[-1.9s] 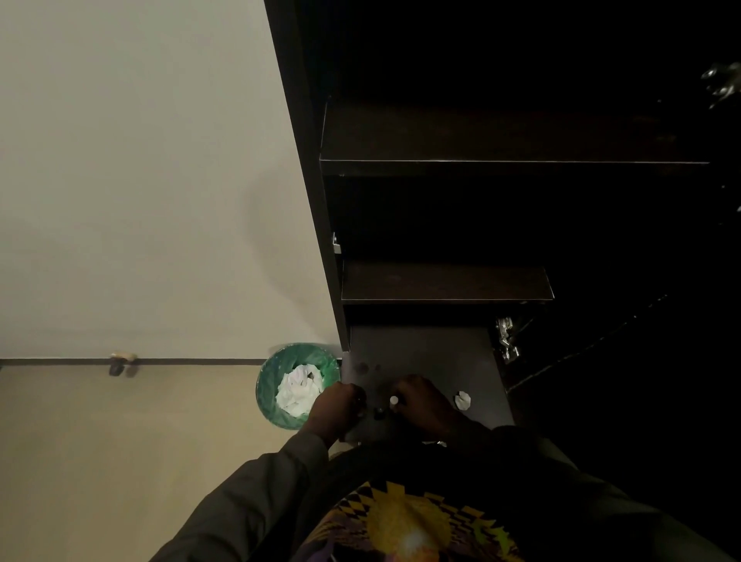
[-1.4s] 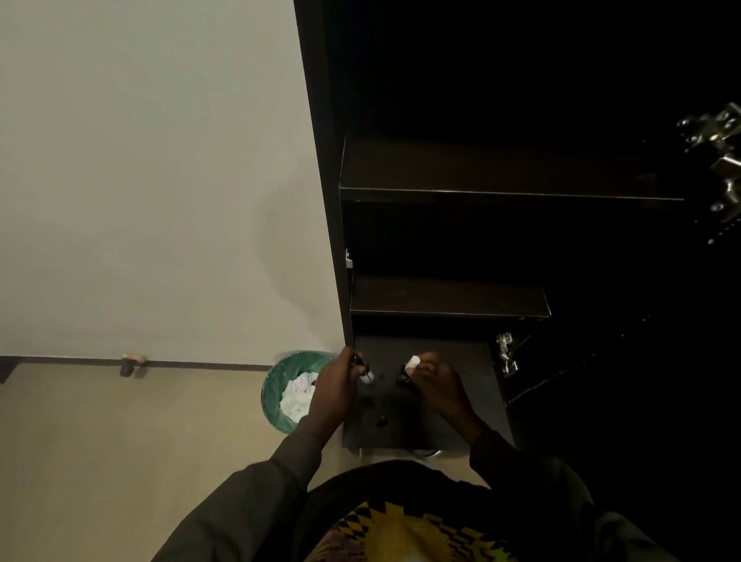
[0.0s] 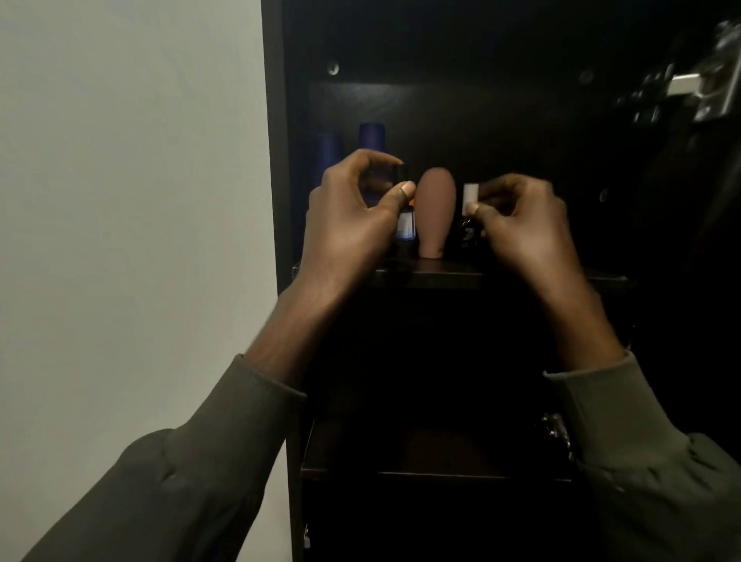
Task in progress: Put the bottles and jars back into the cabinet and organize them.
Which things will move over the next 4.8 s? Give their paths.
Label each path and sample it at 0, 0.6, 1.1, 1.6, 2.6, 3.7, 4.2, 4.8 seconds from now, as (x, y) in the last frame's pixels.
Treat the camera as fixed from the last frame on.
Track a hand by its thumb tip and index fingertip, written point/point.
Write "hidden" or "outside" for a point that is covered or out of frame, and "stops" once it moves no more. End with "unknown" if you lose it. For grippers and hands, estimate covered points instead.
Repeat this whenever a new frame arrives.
nail polish bottle with light blue label: (405, 217) (415, 220) (422, 220) (420, 224) (492, 228) (484, 241) stops
left hand: (412, 180)/(401, 157) (422, 189)/(414, 168) (425, 191)/(419, 170) (424, 195)/(418, 171) (464, 171)/(454, 168) (405, 321)/(416, 315) outside outside
right hand: (472, 197)/(477, 178) (471, 222)/(487, 185) (467, 223)/(480, 193) (463, 242)/(473, 216) (475, 225)/(504, 211) (433, 337)/(447, 308) outside outside

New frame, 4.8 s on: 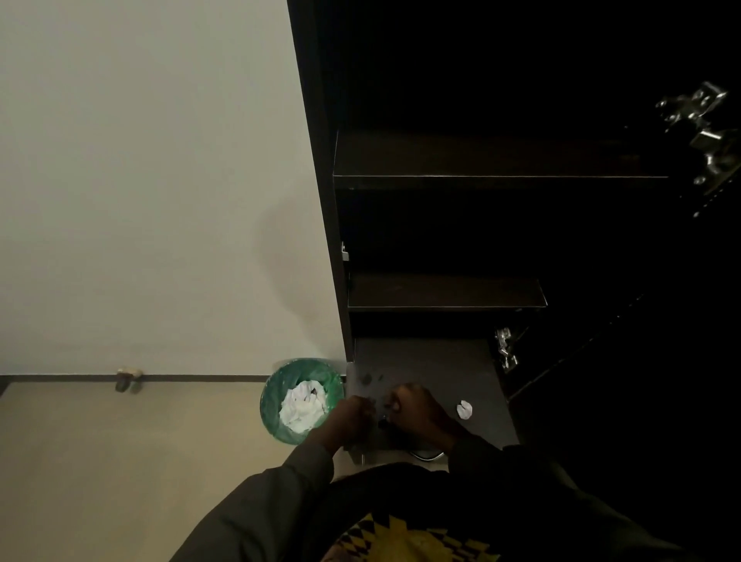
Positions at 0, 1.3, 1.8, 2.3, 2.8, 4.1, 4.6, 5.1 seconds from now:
dark red nail polish bottle: (386, 417) (428, 230) hidden hidden outside outside hidden hidden
left hand: (369, 420)/(366, 415) (427, 258)/(425, 238) outside unknown
right hand: (391, 413)/(391, 406) (429, 227)/(431, 211) outside unknown

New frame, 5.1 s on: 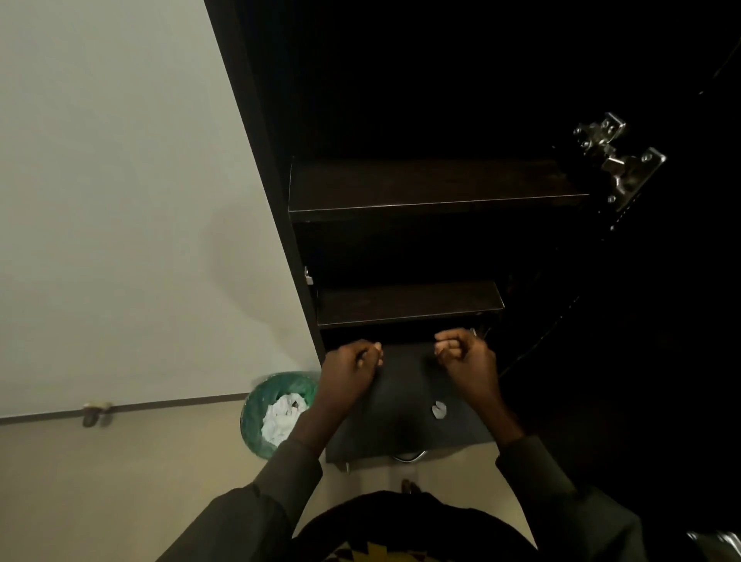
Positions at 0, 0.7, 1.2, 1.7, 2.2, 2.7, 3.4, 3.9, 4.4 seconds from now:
small white wipe: (439, 409) (435, 408) hidden hidden hidden hidden hidden hidden (280, 383)
left hand: (376, 347)/(381, 361) (359, 425)/(362, 439) (359, 427)/(369, 425) (349, 405)/(360, 411) (321, 408)/(332, 408) (319, 407)/(331, 407) (321, 418)/(334, 419) unknown
right hand: (448, 351)/(437, 341) (440, 421)/(434, 413) (434, 377)/(449, 366) (407, 396)/(420, 373) (333, 438)/(324, 412) (352, 377)/(351, 360) (420, 405)/(432, 385) unknown

